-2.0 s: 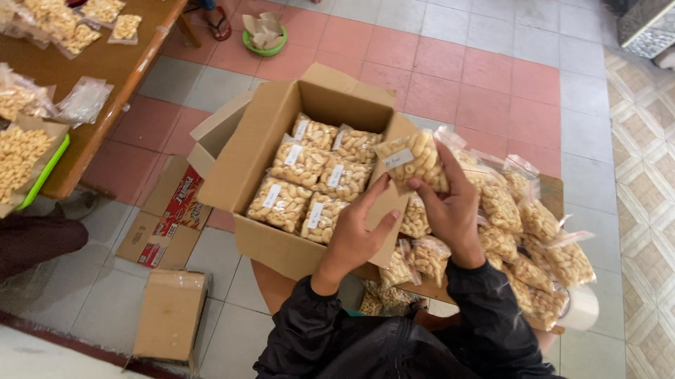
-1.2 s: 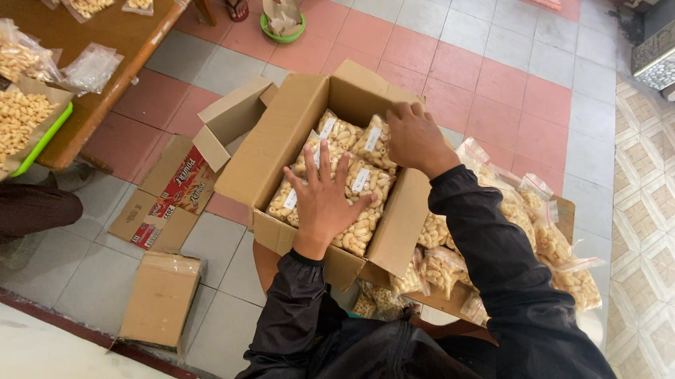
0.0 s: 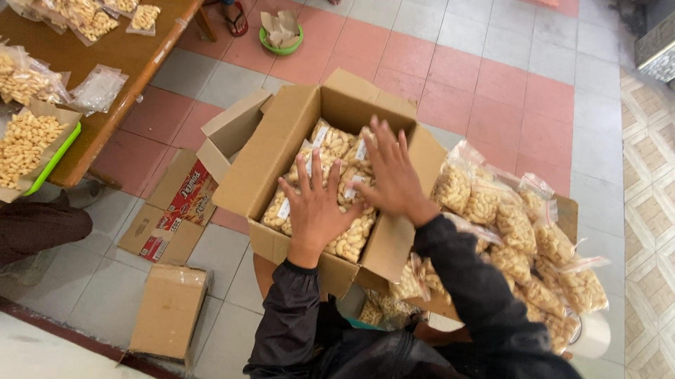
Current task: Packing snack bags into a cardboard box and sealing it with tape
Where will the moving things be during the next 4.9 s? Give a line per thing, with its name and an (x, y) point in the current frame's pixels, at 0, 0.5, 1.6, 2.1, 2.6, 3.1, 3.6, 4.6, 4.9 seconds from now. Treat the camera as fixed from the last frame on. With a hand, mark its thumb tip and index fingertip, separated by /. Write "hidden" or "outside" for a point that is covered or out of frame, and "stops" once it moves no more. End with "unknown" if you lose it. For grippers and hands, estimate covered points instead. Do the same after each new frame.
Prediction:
left hand: (367, 202)/(337, 164) (361, 206)/(339, 164) (369, 205)/(337, 166) (370, 204)/(337, 166) (373, 196)/(337, 160) (410, 189)/(391, 152) (414, 187)/(388, 144) (362, 153)/(337, 143) (367, 166)/(338, 147)
right hand: (342, 183)/(360, 131) (346, 199)/(368, 154) (362, 225)/(391, 181) (362, 225)/(392, 182) (366, 236)/(393, 191) (426, 265)/(449, 222) (531, 276)/(544, 257) (517, 276)/(523, 261) (529, 281)/(535, 264)

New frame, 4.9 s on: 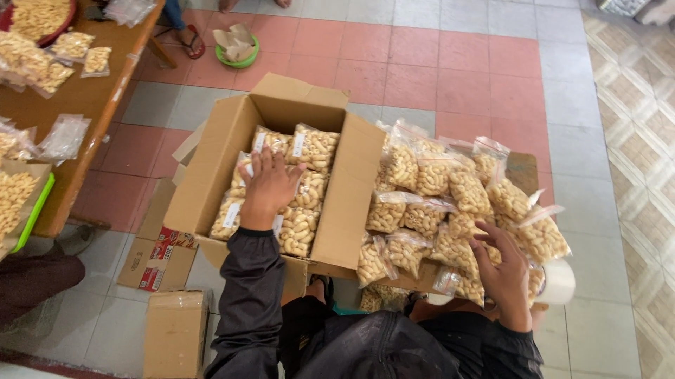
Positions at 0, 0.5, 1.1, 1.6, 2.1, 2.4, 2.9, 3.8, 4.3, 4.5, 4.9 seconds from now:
labelled clear snack bag: (424, 216) (424, 216) (422, 215) (393, 200) (377, 196) (376, 196) (378, 197) (378, 190) (379, 198) (369, 203) (378, 206)
left hand: (302, 162)/(277, 149) (375, 179)/(348, 147) (375, 201)/(359, 192) (393, 200)/(386, 165) (368, 181)/(366, 186) (369, 183)/(363, 191) (370, 182)/(363, 190) (372, 181)/(365, 183) (358, 172)/(362, 177) (351, 170)/(356, 170) (374, 196)/(380, 190)
right hand: (471, 242)/(476, 224) (475, 230)/(481, 216) (400, 207)/(403, 192) (414, 185)/(411, 186) (416, 178)/(411, 170) (410, 176)/(407, 179) (408, 176)/(412, 180) (414, 178)/(412, 180) (418, 184)/(418, 187) (387, 195)/(401, 180) (395, 188)/(409, 173)

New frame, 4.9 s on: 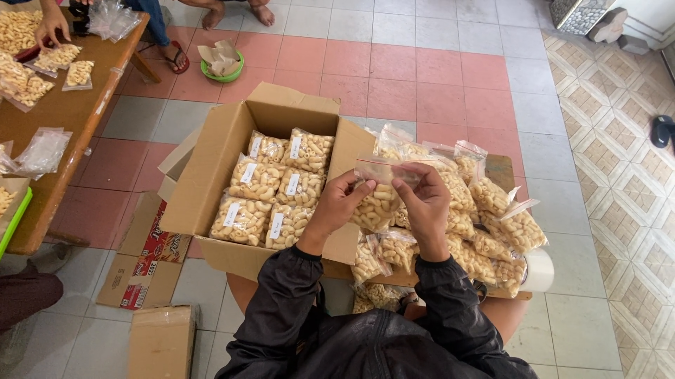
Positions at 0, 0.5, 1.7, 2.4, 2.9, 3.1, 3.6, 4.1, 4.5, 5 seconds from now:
cardboard packing box with black printed symbols: (269, 181) (269, 181) (269, 181) (266, 194) (270, 193) (268, 192) (277, 188) (275, 186) (277, 184) (289, 181)
labelled clear snack bag: (376, 198) (357, 201) (295, 175) (255, 146) (250, 148) (257, 150) stops
left hand: (373, 188)/(378, 182) (356, 177)/(362, 169) (306, 192)/(294, 157) (178, 209)/(141, 221) (155, 206)/(126, 206) (168, 210)/(151, 196) (185, 240)/(148, 223) (191, 242)/(165, 211) (220, 217)/(157, 213) (253, 250)/(232, 215)
right hand: (392, 180)/(404, 165) (351, 228)/(362, 194) (306, 187)/(306, 158) (255, 133)/(259, 128) (227, 157)/(242, 126) (251, 130)/(254, 108) (345, 74)/(343, 93) (319, 120)/(316, 127) (321, 143)/(314, 130) (315, 165)/(317, 136)

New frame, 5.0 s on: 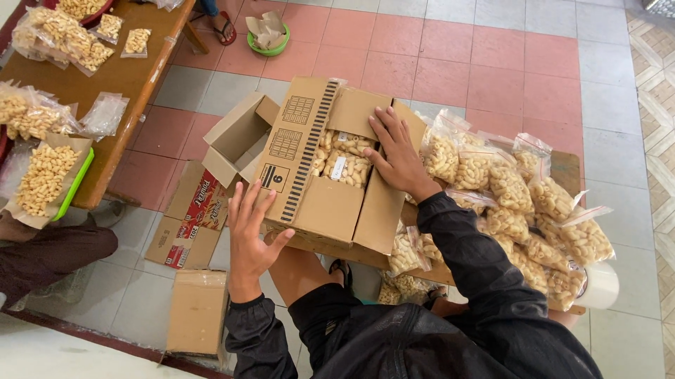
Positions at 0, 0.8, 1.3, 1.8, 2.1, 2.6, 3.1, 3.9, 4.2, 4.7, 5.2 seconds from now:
cardboard packing box with black printed symbols: (332, 163) (320, 161) (318, 155) stops
roll of clear packing tape: (598, 285) (598, 285) (598, 285) (598, 285) (598, 285) (607, 287) (603, 284) outside (620, 250) (354, 150) (322, 159)
left hand: (295, 232)/(276, 194) (297, 176)/(303, 159) (325, 174)/(311, 153) (335, 193)/(314, 155) (341, 191)/(318, 155) (337, 191)/(311, 150) (334, 190)/(309, 147) (338, 191)/(312, 147) (336, 193)/(315, 149) (331, 189)/(317, 154) (314, 193)/(311, 155)
right hand: (362, 150)/(367, 119) (385, 137)/(380, 117) (321, 187)/(319, 163) (350, 219)/(336, 203) (469, 233)/(466, 221) (593, 301)/(626, 294) (586, 285)/(610, 288) outside (653, 296)/outside (356, 159)/(355, 126) (312, 134)/(292, 133)

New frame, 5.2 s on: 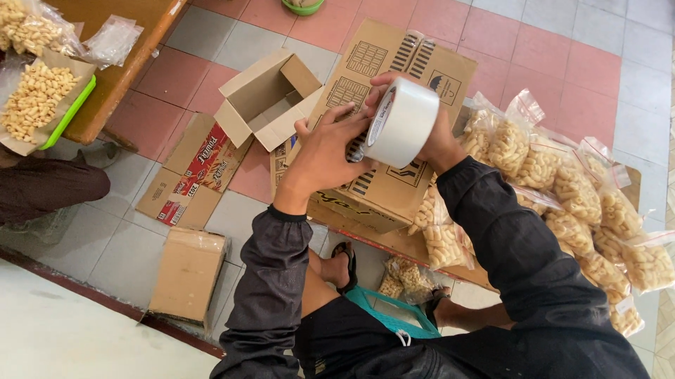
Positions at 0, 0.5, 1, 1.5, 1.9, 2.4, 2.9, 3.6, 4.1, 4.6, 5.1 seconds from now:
roll of clear packing tape: (401, 122) (411, 108) (403, 102) (392, 106) (360, 115) (374, 127) (354, 143) (349, 141) (349, 172) (344, 185) (346, 190)
left hand: (377, 163)/(380, 117) (350, 150)/(368, 140) (361, 164)/(347, 162) (345, 179)/(331, 156) (335, 179)/(325, 157) (331, 205)/(314, 192) (329, 205)/(313, 197) (320, 212)/(308, 201) (332, 220)/(318, 206) (334, 208)/(321, 200) (336, 210)/(319, 203)
right hand: (402, 87)/(372, 83) (402, 88)/(379, 82) (413, 76)/(378, 74) (409, 81)/(371, 74) (373, 89)/(348, 76) (371, 107)/(348, 106) (351, 121)/(325, 136) (356, 122)/(343, 135) (355, 148)/(338, 139) (346, 165)/(335, 149) (343, 169)/(334, 151)

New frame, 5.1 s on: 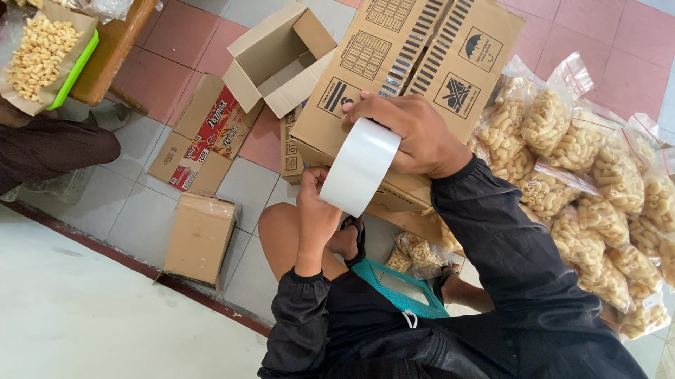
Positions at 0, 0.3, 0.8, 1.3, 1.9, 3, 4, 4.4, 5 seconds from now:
roll of clear packing tape: (360, 166) (360, 166) (362, 164) (353, 167) (361, 151) (366, 147) stops
left hand: (348, 186)/(329, 177) (376, 201)/(301, 168) (419, 232)/(334, 170) (408, 181)/(307, 142) (395, 173)/(329, 143) (394, 169)/(368, 148) (398, 163)/(355, 132) (397, 167)/(354, 135) (408, 168)/(364, 142)
right hand: (357, 143)/(348, 122) (359, 143)/(350, 120) (368, 142)/(352, 115) (354, 147)/(353, 115) (383, 129)/(366, 99) (478, 11)/outside outside outside outside

